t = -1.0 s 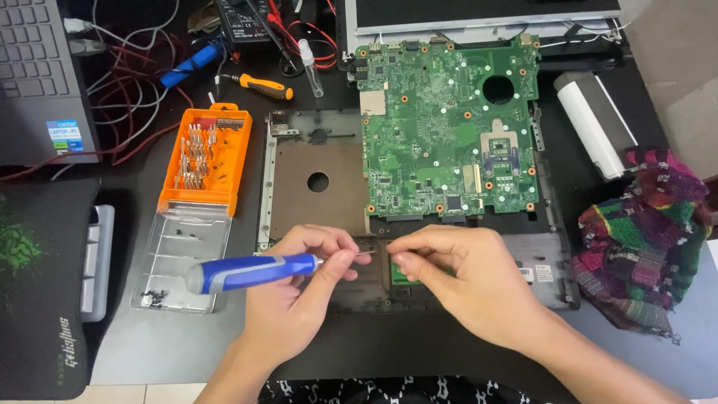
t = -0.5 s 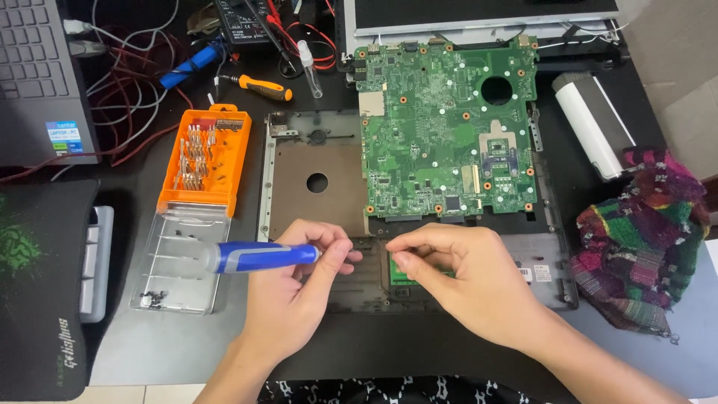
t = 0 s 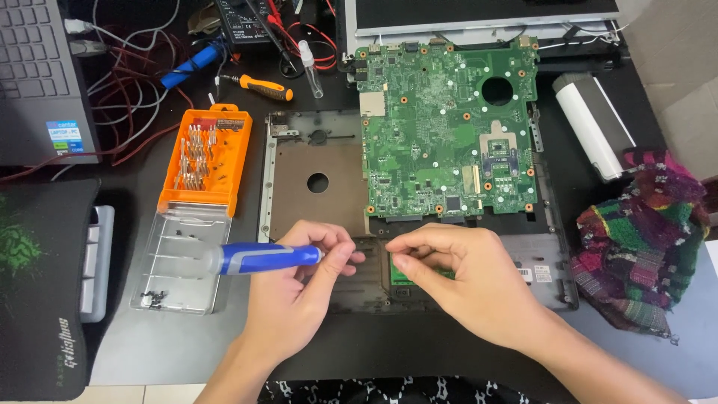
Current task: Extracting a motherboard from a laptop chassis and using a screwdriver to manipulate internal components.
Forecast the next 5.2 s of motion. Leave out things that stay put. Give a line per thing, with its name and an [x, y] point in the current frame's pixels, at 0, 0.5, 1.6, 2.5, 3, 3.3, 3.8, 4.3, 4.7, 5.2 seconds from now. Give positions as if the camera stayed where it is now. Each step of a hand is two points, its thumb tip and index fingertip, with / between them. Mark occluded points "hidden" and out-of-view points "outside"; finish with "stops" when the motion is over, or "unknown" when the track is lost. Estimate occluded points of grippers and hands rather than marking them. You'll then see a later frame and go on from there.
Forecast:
blue and grey screwdriver: [277, 257] [289, 287] [14, 344] outside outside outside outside outside [230, 212] [320, 195]
left hand: [347, 250]/[345, 253] [361, 278]/[355, 284] [107, 279]/[108, 290] [27, 285]/[39, 295] [30, 285]/[42, 295] [28, 286]/[41, 296] [35, 285]/[46, 295] [47, 284]/[52, 294] [267, 252]/[269, 282] [330, 226]/[313, 190]
right hand: [396, 260]/[382, 253] [384, 287]/[374, 263] [313, 257]/[309, 255] [187, 239]/[190, 252] [197, 239]/[189, 258] [198, 235]/[185, 256] [194, 237]/[184, 257] [186, 260]/[194, 269] [400, 173]/[397, 145] [487, 160]/[544, 106]

